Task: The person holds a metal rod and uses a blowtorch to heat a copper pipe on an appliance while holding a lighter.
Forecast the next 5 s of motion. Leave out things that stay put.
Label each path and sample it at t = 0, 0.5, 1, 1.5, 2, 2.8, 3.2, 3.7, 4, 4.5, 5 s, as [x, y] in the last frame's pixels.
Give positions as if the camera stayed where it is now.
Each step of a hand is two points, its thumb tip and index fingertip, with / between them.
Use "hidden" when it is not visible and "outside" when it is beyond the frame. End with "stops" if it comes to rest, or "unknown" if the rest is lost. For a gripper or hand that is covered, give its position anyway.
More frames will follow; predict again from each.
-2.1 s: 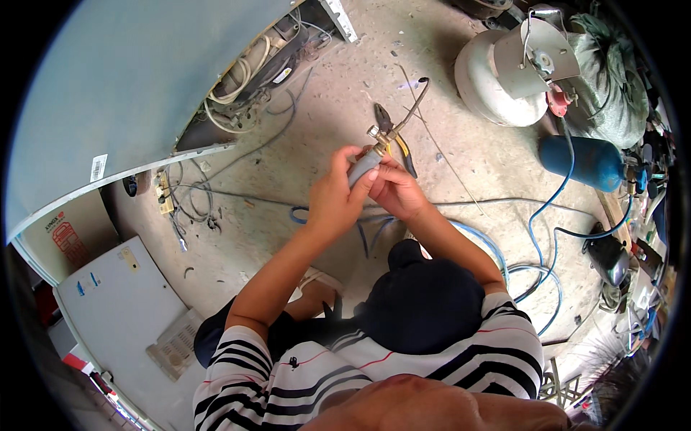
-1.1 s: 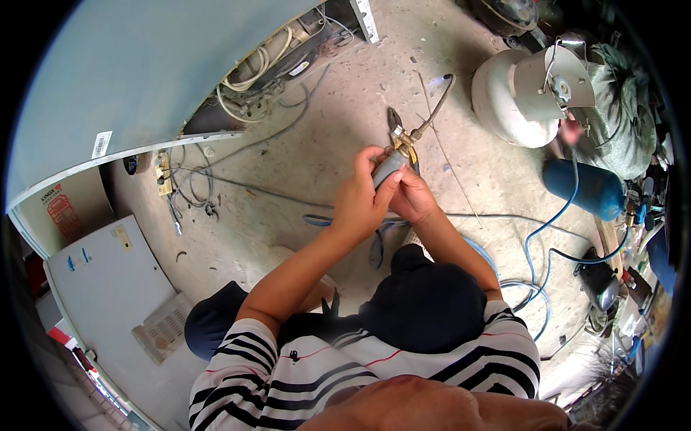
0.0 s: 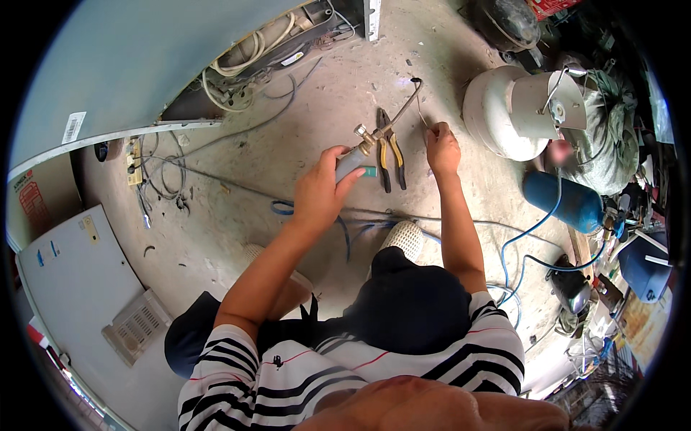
brass blowtorch with grey handle: [365, 147] [328, 132] [313, 116] [310, 102] [307, 98] [308, 91] stops
short thin metal brazing rod: [425, 123] [404, 59] [384, 40] [365, 37] [358, 31] stops
left hand: [362, 171]/[343, 149] [327, 153]/[312, 132] [311, 139]/[294, 127] [308, 123]/[290, 113] [307, 118]/[288, 108] [305, 111]/[288, 102] stops
right hand: [428, 132]/[433, 130] [415, 64]/[416, 60] [391, 46]/[398, 47] [369, 36]/[376, 37] [363, 33]/[368, 33] [363, 36]/[367, 36] stops

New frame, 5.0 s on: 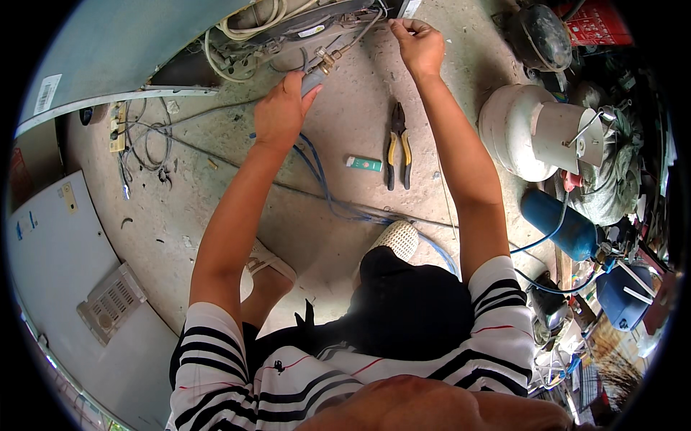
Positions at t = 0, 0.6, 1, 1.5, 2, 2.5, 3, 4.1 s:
brass blowtorch with grey handle: [324, 68] [323, 68] [323, 68] [323, 69] [322, 68] [322, 67] [326, 73] [406, 154]
short thin metal brazing rod: [388, 19] [388, 22] [389, 23] [387, 22] [385, 21] [385, 24] [394, 32] hidden
left hand: [318, 88]/[297, 76] [318, 90]/[297, 79] [320, 89]/[298, 78] [319, 89]/[298, 79] [319, 89]/[297, 78] [317, 89]/[296, 77] [320, 95]/[300, 83] [399, 181]/[376, 150]
right hand: [391, 23]/[397, 26] [392, 25]/[395, 27] [393, 24]/[397, 27] [390, 25]/[395, 28] [388, 23]/[394, 27] [388, 27]/[393, 33] [400, 37]/[403, 40] [389, 167]/[373, 153]

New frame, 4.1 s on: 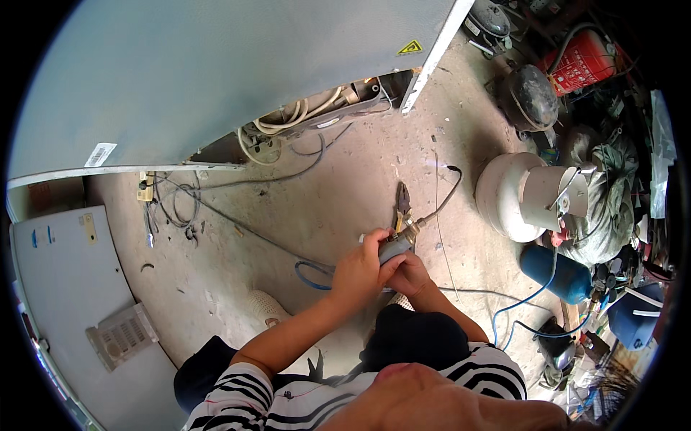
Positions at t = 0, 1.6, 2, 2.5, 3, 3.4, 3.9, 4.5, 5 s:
brass blowtorch with grey handle: [408, 235] [425, 239] [428, 229] [424, 225] [423, 228] [414, 226] [415, 239] [401, 247] [396, 245]
left hand: [401, 260]/[383, 234] [421, 257]/[398, 224] [428, 243]/[405, 212] [426, 243]/[406, 212] [419, 247]/[403, 210] [410, 248]/[394, 211] [413, 261]/[391, 220] [401, 271]/[379, 230] [400, 272]/[379, 231]
right hand: [395, 245]/[381, 233] [411, 245]/[407, 235] [417, 237]/[407, 230] [416, 232]/[402, 220] [431, 234]/[407, 231] [417, 236]/[400, 225] [419, 247]/[398, 238] [408, 253]/[387, 243] [400, 250]/[382, 241]

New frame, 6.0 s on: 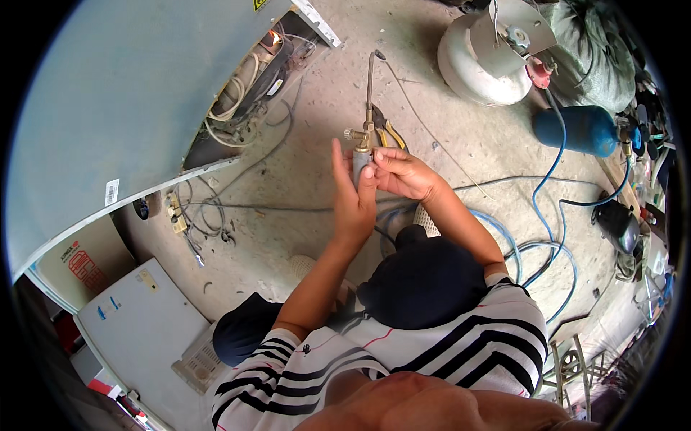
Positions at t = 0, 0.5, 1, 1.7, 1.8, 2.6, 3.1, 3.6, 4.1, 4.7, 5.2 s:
brass blowtorch with grey handle: [364, 147] [365, 147] [370, 138] [385, 147] [381, 151] [385, 155] [394, 154] [391, 155] [400, 146] [412, 152] [426, 160]
left hand: [369, 171]/[339, 144] [368, 170]/[338, 142] [362, 163]/[348, 137] [364, 126]/[368, 130] [360, 126]/[368, 133] [365, 126]/[368, 151] [370, 130]/[376, 152] [369, 135]/[378, 147] [376, 127]/[385, 147] [395, 140]/[403, 147] [411, 146]/[415, 150]
right hand: [376, 154]/[356, 155] [379, 152]/[354, 151] [374, 160]/[367, 155] [389, 169]/[375, 154] [389, 171]/[374, 156] [393, 175]/[377, 161] [401, 173]/[384, 158] [399, 174]/[381, 155] [403, 178]/[397, 141] [421, 155]/[412, 144] [435, 150]/[419, 162]

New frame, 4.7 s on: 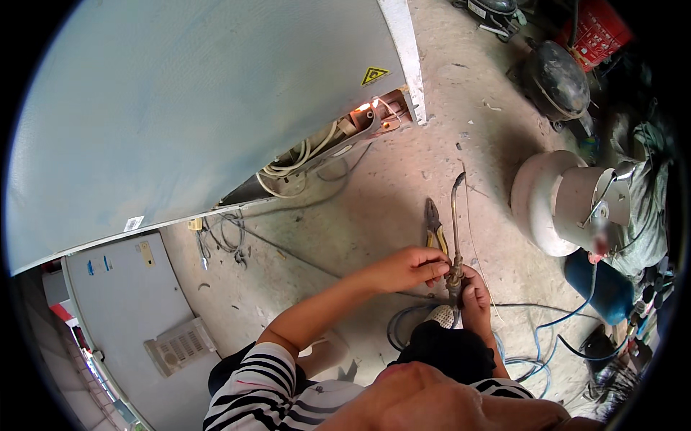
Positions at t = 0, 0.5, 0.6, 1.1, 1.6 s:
brass blowtorch with grey handle: [455, 280] [463, 292] [463, 293] [455, 292] [464, 280]
left hand: [446, 270]/[448, 272] [458, 281]/[458, 280] [458, 281]/[459, 281] [449, 280]/[451, 278] [456, 270]/[458, 271]
right hand: [461, 286]/[457, 267] [475, 283]/[456, 285] [474, 288]/[459, 283] [469, 292]/[454, 278] [476, 278]/[455, 280]

